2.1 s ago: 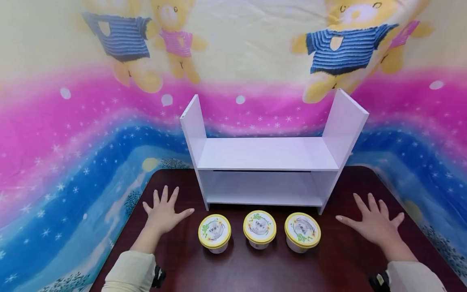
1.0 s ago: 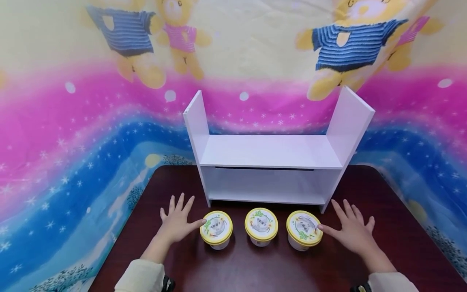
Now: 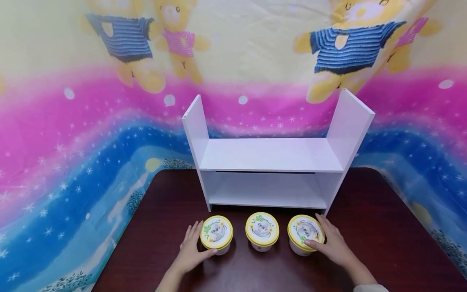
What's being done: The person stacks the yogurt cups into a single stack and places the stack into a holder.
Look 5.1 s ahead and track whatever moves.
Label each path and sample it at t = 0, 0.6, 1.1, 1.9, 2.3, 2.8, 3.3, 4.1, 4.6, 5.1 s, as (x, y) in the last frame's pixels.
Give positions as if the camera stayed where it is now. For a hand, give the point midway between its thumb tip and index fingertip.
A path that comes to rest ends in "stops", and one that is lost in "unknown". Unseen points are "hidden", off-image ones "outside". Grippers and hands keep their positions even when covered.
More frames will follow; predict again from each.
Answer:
yogurt cup with yellow lid: (305, 234) (305, 234) (305, 234) (306, 232) (308, 224) (293, 217) (274, 211) (244, 210) (229, 215) (220, 220)
right hand: (314, 228) (311, 231) (311, 232) (313, 230) (314, 224) (299, 216) (280, 209) (249, 208) (234, 212) (223, 215)

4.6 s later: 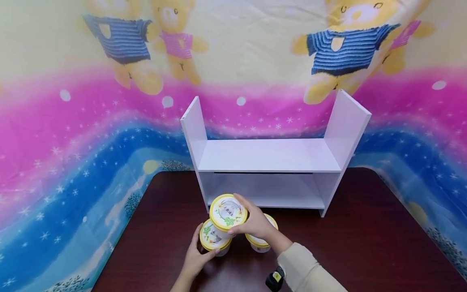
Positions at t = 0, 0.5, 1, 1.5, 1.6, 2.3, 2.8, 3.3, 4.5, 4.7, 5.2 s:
yogurt cup with yellow lid: (228, 216) (219, 221) (215, 225) stops
yogurt cup with yellow lid: (261, 236) (261, 236) (261, 236) (261, 236) (261, 236) (261, 236) (261, 236) (261, 231) (261, 232) (261, 231) (259, 218)
right hand: (233, 213) (223, 216) (217, 219) (219, 219) (220, 219) (249, 216) (262, 216) (266, 227) (266, 230) (266, 228) (265, 217)

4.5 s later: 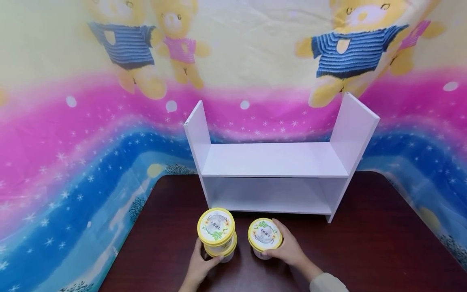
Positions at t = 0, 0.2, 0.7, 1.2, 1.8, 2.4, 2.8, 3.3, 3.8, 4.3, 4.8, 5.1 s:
yogurt cup with yellow lid: (265, 238) (265, 237) (263, 224) (256, 207) (240, 202) (225, 207) (218, 212) (214, 214) stops
right hand: (270, 236) (270, 234) (270, 222) (264, 206) (248, 199) (232, 204) (223, 208) (219, 208) (217, 209) (219, 207) (243, 202) (267, 198)

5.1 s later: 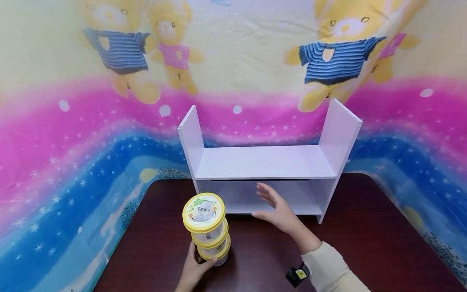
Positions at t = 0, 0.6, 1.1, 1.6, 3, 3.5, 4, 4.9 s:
yogurt cup with yellow lid: (215, 254) (215, 254) (215, 253) (215, 253) (215, 252) (216, 250) (223, 250) (227, 226)
yogurt cup with yellow lid: (211, 243) (211, 243) (211, 243) (211, 243) (211, 243) (208, 237) (215, 235) (217, 208)
yogurt cup with yellow lid: (205, 218) (205, 218) (205, 218) (205, 218) (205, 218) (206, 215) (214, 213) (216, 181)
left hand: (209, 246) (210, 245) (209, 245) (210, 245) (210, 244) (211, 243) (219, 242) (223, 218)
right hand: (259, 198) (292, 194) (318, 189) (337, 181) (345, 163) (347, 161) stops

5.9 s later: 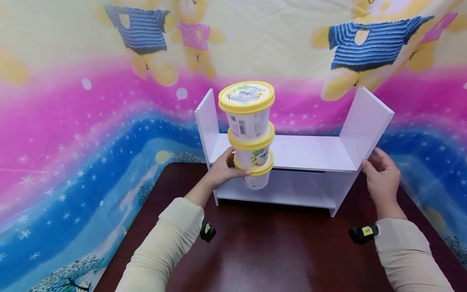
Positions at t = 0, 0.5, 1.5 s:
yogurt cup with yellow lid: (255, 173) (262, 159) (266, 146)
yogurt cup with yellow lid: (252, 148) (260, 130) (268, 117)
yogurt cup with yellow lid: (247, 112) (256, 90) (270, 82)
left hand: (250, 158) (258, 143) (264, 129)

